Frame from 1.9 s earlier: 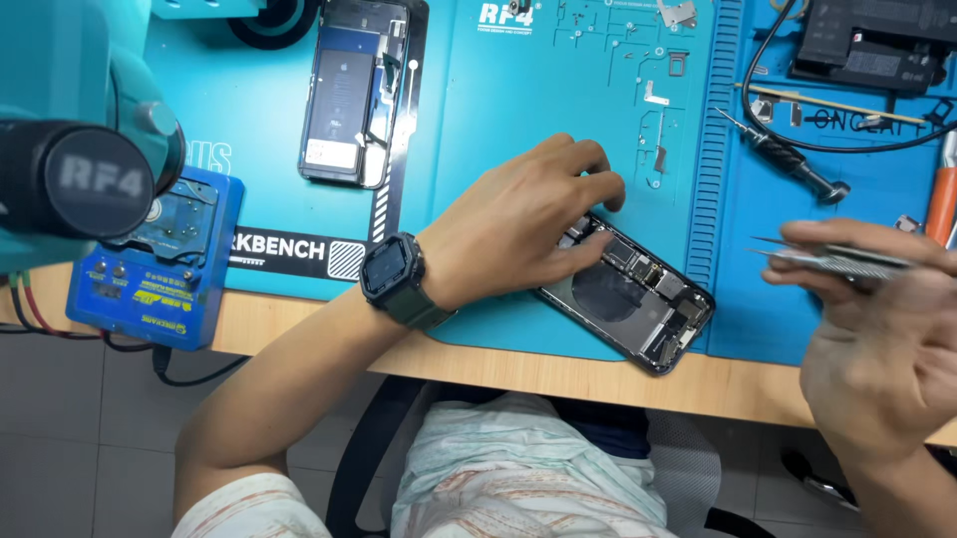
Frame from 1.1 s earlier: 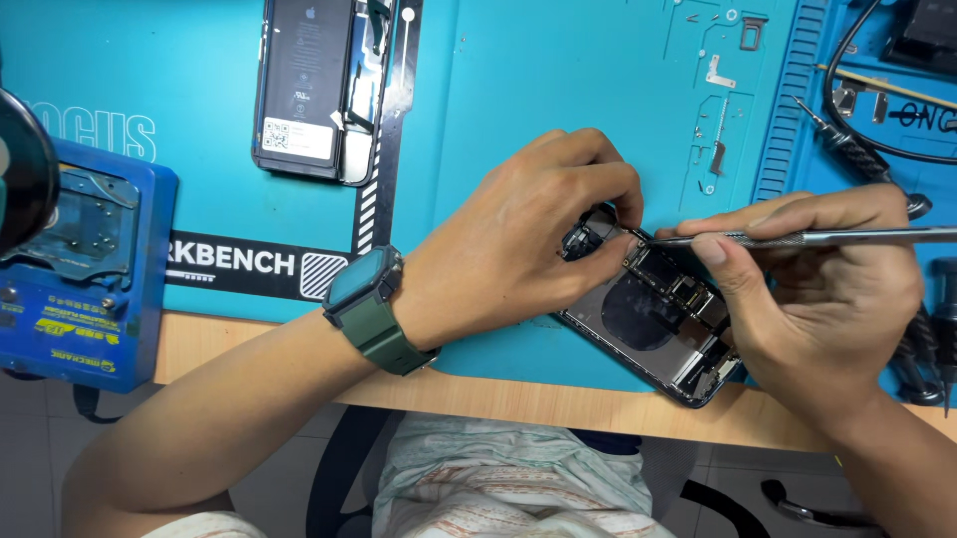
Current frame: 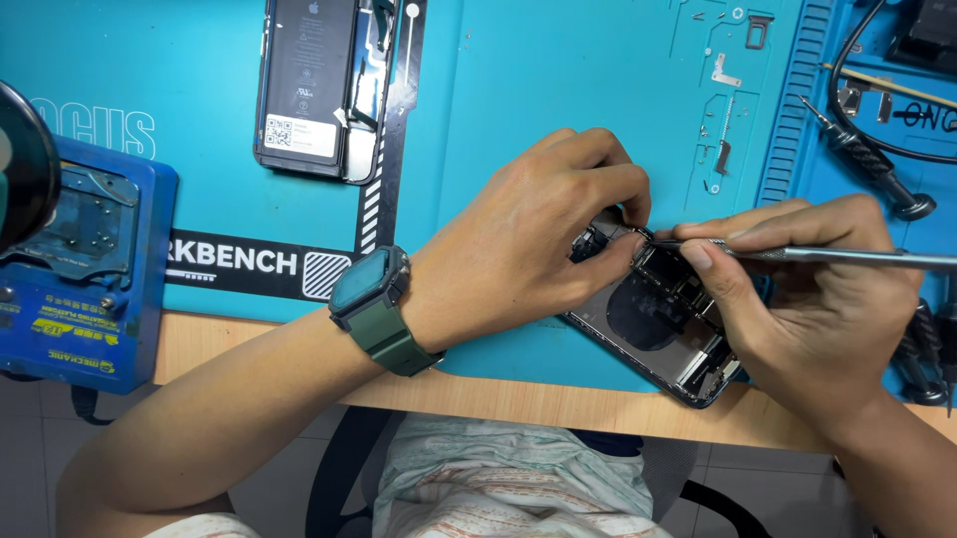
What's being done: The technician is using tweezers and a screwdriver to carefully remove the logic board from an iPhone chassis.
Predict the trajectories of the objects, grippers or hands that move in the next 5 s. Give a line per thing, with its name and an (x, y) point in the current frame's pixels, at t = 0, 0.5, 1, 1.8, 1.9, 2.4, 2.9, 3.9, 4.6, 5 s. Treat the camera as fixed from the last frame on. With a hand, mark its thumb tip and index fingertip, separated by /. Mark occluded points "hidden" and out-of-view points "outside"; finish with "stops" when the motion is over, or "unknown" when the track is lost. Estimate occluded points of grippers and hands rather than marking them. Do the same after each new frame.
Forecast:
metal tweezers: (830, 256) (823, 266) (799, 238) (802, 247) (803, 242) (790, 314) (800, 264) (802, 280) (818, 212) (805, 280)
right hand: (687, 240)/(739, 238) (699, 251)/(751, 253) (685, 233)/(734, 220) (689, 238)/(741, 238) (682, 236)/(737, 238) (679, 283)/(705, 287) (682, 236)/(736, 276) (694, 249)/(714, 266) (669, 232)/(739, 210) (677, 259)/(738, 263)

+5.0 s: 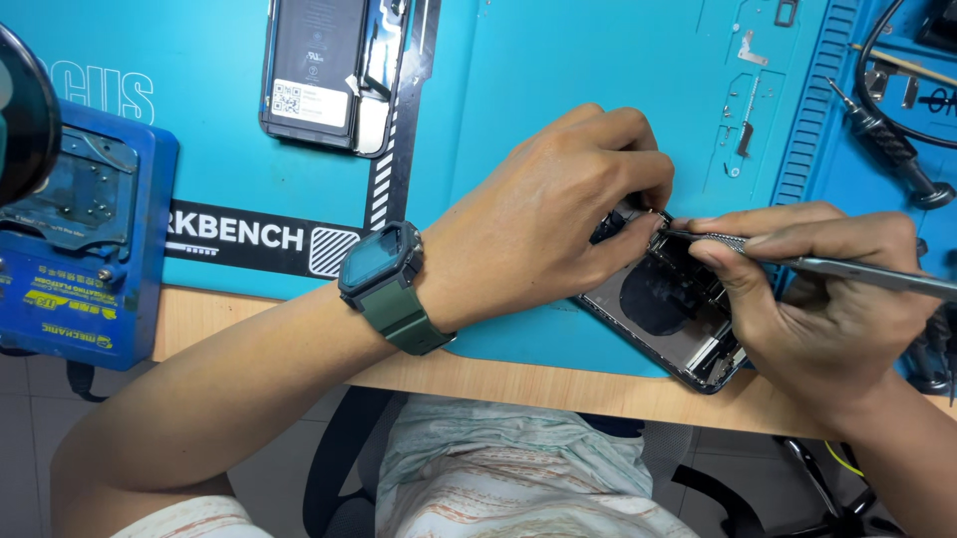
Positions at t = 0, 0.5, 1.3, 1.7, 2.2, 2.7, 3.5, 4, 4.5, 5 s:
open iPhone chassis with logic board: (662, 291) (662, 291) (662, 291) (662, 291) (662, 291) (662, 291) (662, 291) (662, 291) (677, 288) (696, 297)
metal tweezers: (830, 266) (817, 276) (824, 216) (818, 245) (828, 244) (822, 269) (803, 290) (837, 231) outside outside
left hand: (662, 216)/(652, 219) (666, 215)/(655, 217) (665, 217)/(653, 215) (667, 219)/(650, 218) (669, 219)/(656, 217) (667, 218)/(658, 218) (674, 218)/(657, 215) (673, 223)/(663, 214) (664, 290)/(702, 240) (709, 238)/(683, 260)
right hand: (697, 243)/(761, 248) (702, 258)/(724, 271) (697, 226)/(771, 207) (684, 242)/(737, 234) (682, 244)/(728, 249) (694, 259)/(750, 285) (694, 271)/(709, 280) (734, 228)/(760, 221) outside (950, 133)/outside

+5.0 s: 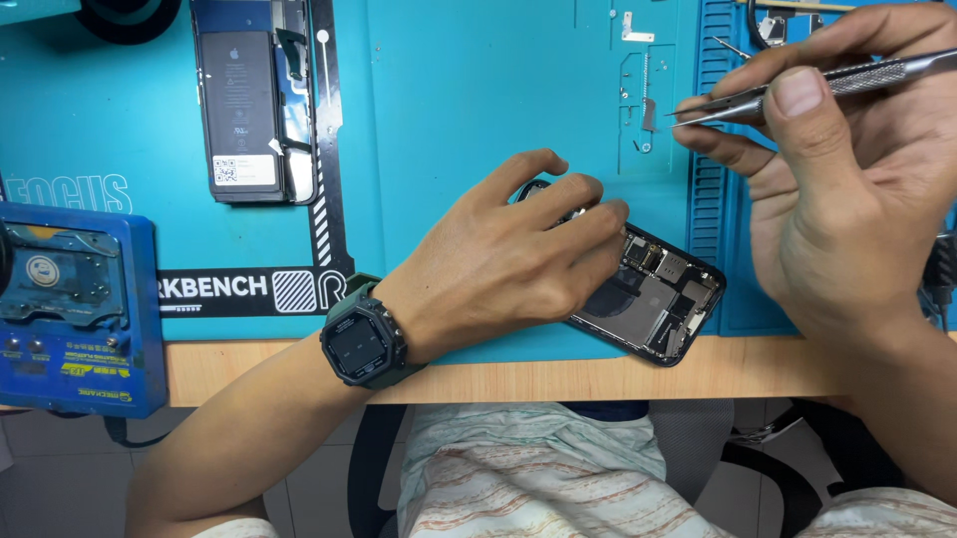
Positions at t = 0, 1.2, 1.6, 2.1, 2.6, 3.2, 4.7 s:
metal tweezers: (837, 84) (831, 207) (807, 216) (802, 237) (791, 224) (783, 204) (717, 139)
left hand: (605, 217)/(592, 242) (625, 291)/(636, 265) (631, 300)/(660, 260) (631, 301)/(658, 258) (632, 304)/(654, 260) (633, 302)/(653, 262) (631, 307)/(638, 280)
right hand: (785, 76)/(809, 50) (738, 227)/(790, 198) (707, 234)/(731, 244) (708, 248)/(751, 215) (693, 250)/(720, 211) (679, 256)/(686, 212) (653, 220)/(670, 194)

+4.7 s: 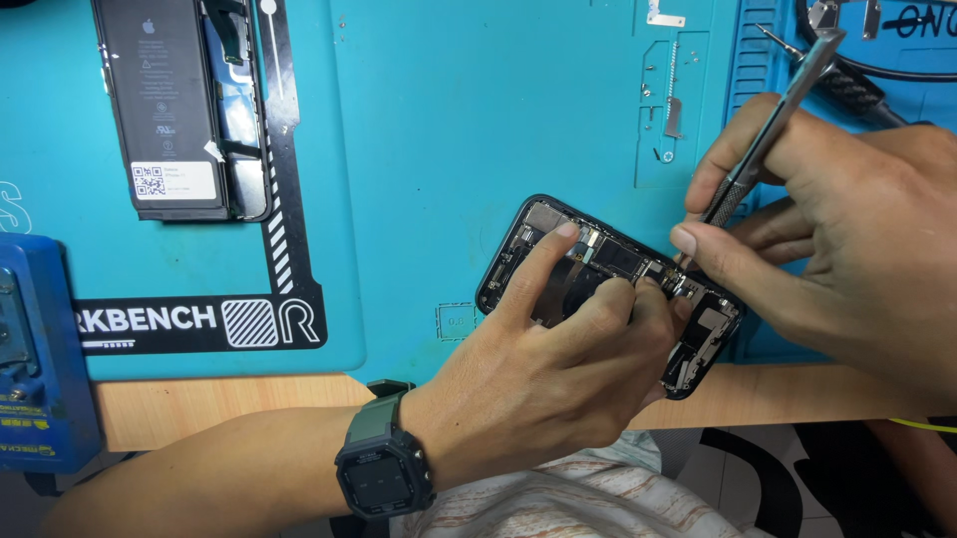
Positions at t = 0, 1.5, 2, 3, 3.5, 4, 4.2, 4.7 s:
open iPhone chassis with logic board: (610, 296) (610, 296) (610, 296) (590, 263) (594, 289) (586, 282) stops
metal tweezers: (760, 146) (738, 140) (721, 130) (905, 382) (754, 387) (700, 371) (717, 374) (679, 371)
left hand: (654, 349)/(660, 312) (653, 355)/(679, 298) (654, 353)/(678, 296) (610, 320)/(609, 213) (599, 273)/(596, 239) (619, 226)/(611, 216) (615, 220)/(610, 215) (587, 173)/(595, 177)
right hand: (675, 237)/(697, 208) (667, 235)/(687, 198) (670, 232)/(684, 185) (837, 328)/(856, 320) (675, 320)/(683, 305) (637, 298)/(649, 293) (664, 300)/(678, 298) (625, 303)/(642, 296)

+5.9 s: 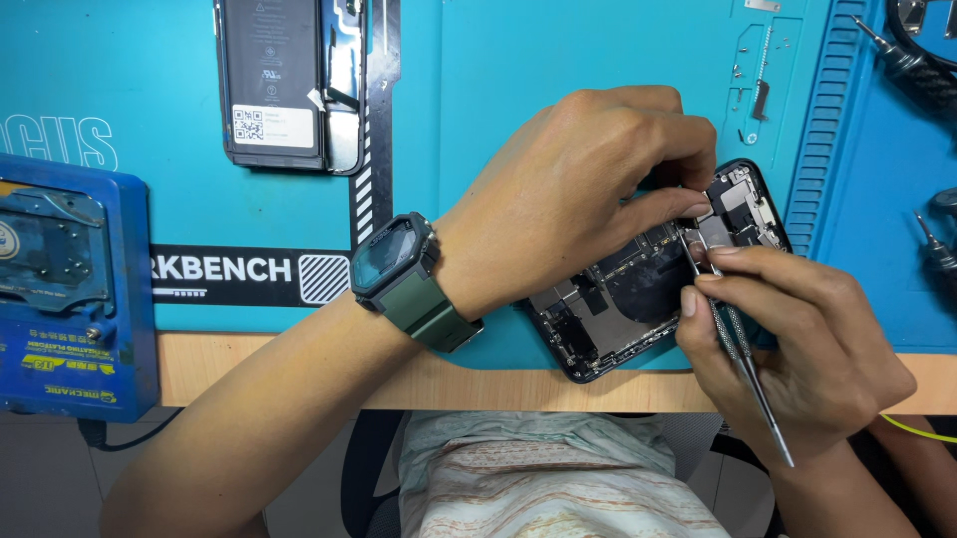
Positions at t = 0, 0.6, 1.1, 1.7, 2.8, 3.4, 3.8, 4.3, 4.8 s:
open iPhone chassis with logic board: (653, 271) (653, 271) (653, 271) (653, 271) (653, 278) (654, 278) (661, 275) (642, 294) (638, 295)
metal tweezers: (739, 351) (713, 355) (714, 355) (738, 361) (845, 225) (935, 291) (911, 365) (827, 317) (808, 302)
left hand: (709, 201)/(684, 195) (672, 222)/(662, 231) (667, 225)/(666, 233) (691, 213)/(662, 223) (674, 225)/(664, 230) (671, 375)/(742, 200) (648, 369)/(759, 166) (672, 358)/(740, 242) (649, 258)/(612, 283)
right hand: (690, 286)/(707, 280) (681, 300)/(684, 295) (682, 293)/(683, 290) (689, 296)/(712, 293) (782, 219)/(805, 211) outside/(956, 288) (882, 348)/(915, 307) (781, 302)/(777, 281) (767, 285)/(757, 269)

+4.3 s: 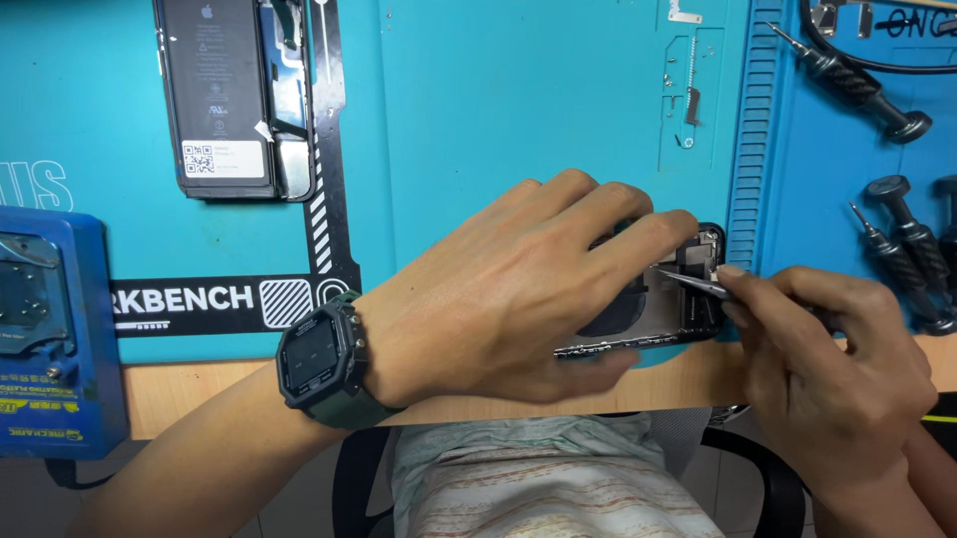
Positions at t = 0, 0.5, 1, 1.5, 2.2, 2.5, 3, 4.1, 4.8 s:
open iPhone chassis with logic board: (601, 293) (597, 294) (597, 294) (597, 294) (610, 300) (613, 250) (628, 266) (621, 264) (608, 264)
metal tweezers: (785, 305) (765, 291) (766, 291) (826, 311) outside outside (896, 180) (891, 160) (835, 165)
left hand: (635, 353)/(686, 237) (606, 258)/(573, 284) (609, 257)/(575, 283) (597, 275)/(598, 265) (603, 355)/(643, 229) (598, 326)/(624, 146) (647, 363)/(633, 192) (612, 245)/(596, 198) (610, 258)/(577, 211)
right hand: (742, 293)/(736, 272) (726, 277)/(716, 262) (723, 278)/(715, 266) (770, 297)/(778, 272) (914, 284)/outside outside (795, 137)/(790, 92) (780, 114)/(774, 77) (707, 176)/(702, 176)

